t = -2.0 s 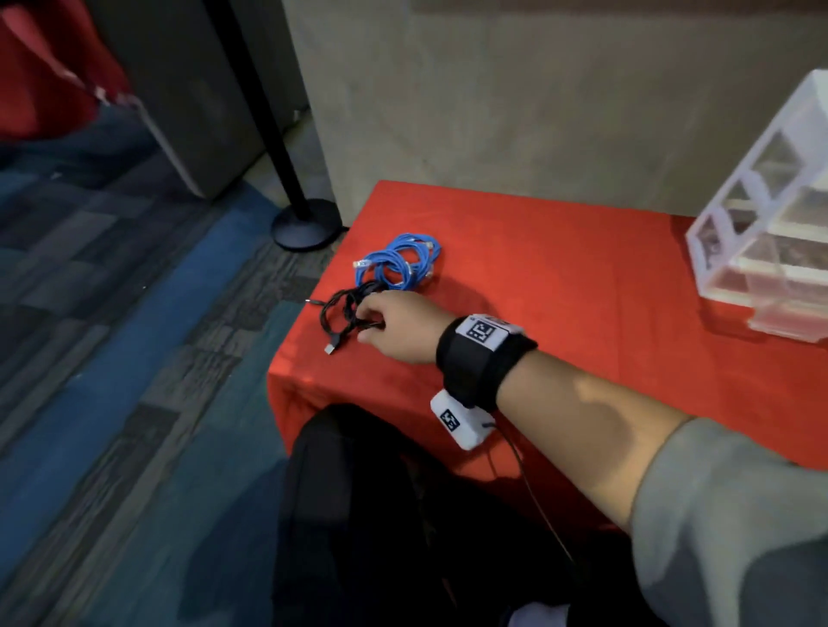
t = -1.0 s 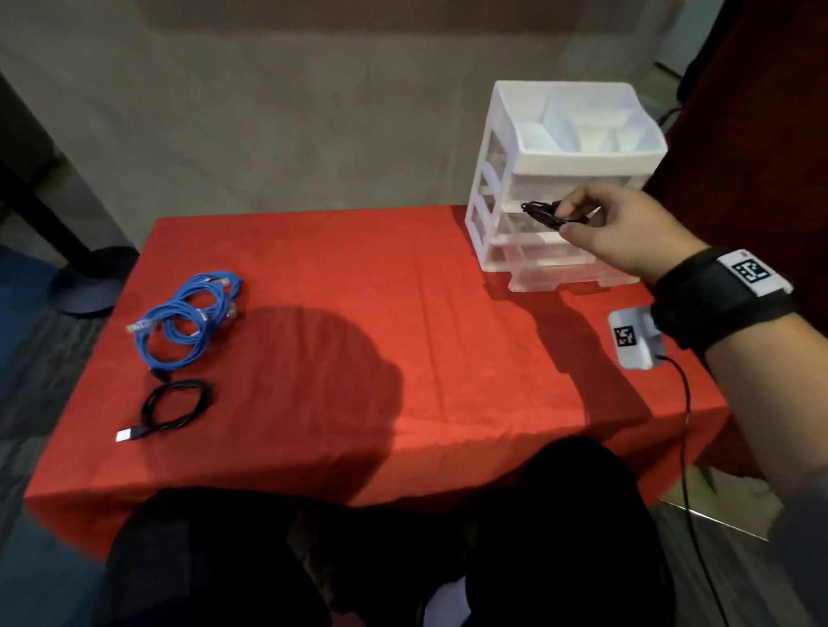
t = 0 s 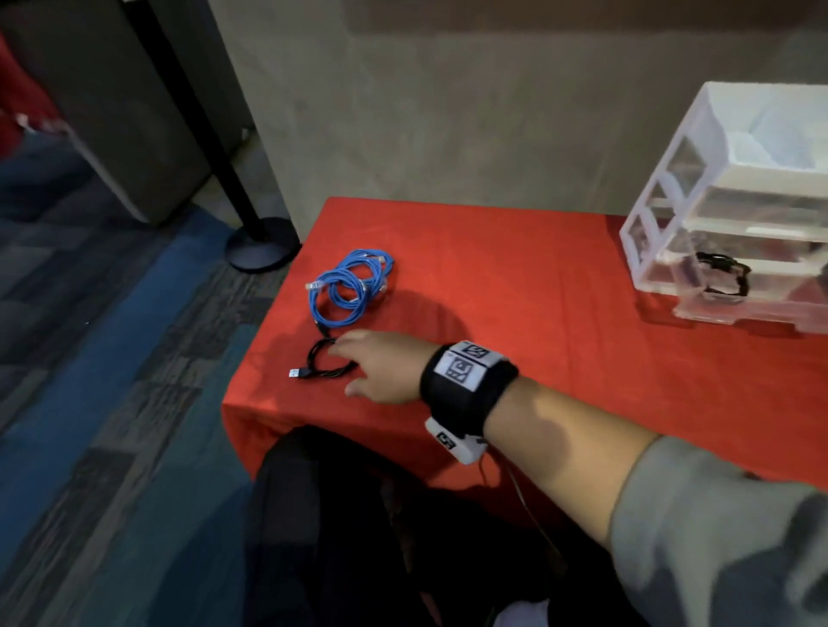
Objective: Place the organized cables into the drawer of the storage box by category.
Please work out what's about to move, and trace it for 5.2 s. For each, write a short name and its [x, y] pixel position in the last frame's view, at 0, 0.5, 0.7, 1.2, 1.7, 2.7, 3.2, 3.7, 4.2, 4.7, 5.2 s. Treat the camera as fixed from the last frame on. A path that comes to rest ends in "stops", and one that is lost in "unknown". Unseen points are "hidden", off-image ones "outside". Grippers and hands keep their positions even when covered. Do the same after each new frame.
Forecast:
clear plastic drawer: [757, 284] [757, 284] [757, 284] [757, 284] [741, 273] [718, 257] [726, 259] stops

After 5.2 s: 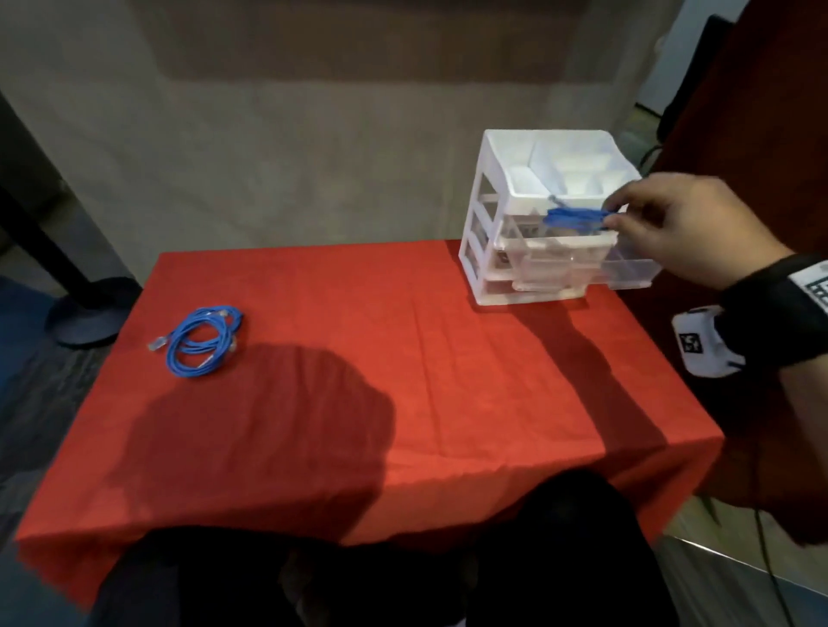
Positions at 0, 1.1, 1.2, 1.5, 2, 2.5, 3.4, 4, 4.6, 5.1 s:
coiled blue ethernet cable: [199, 345] [199, 345] hidden hidden hidden hidden [592, 243] [592, 243] [592, 243] hidden

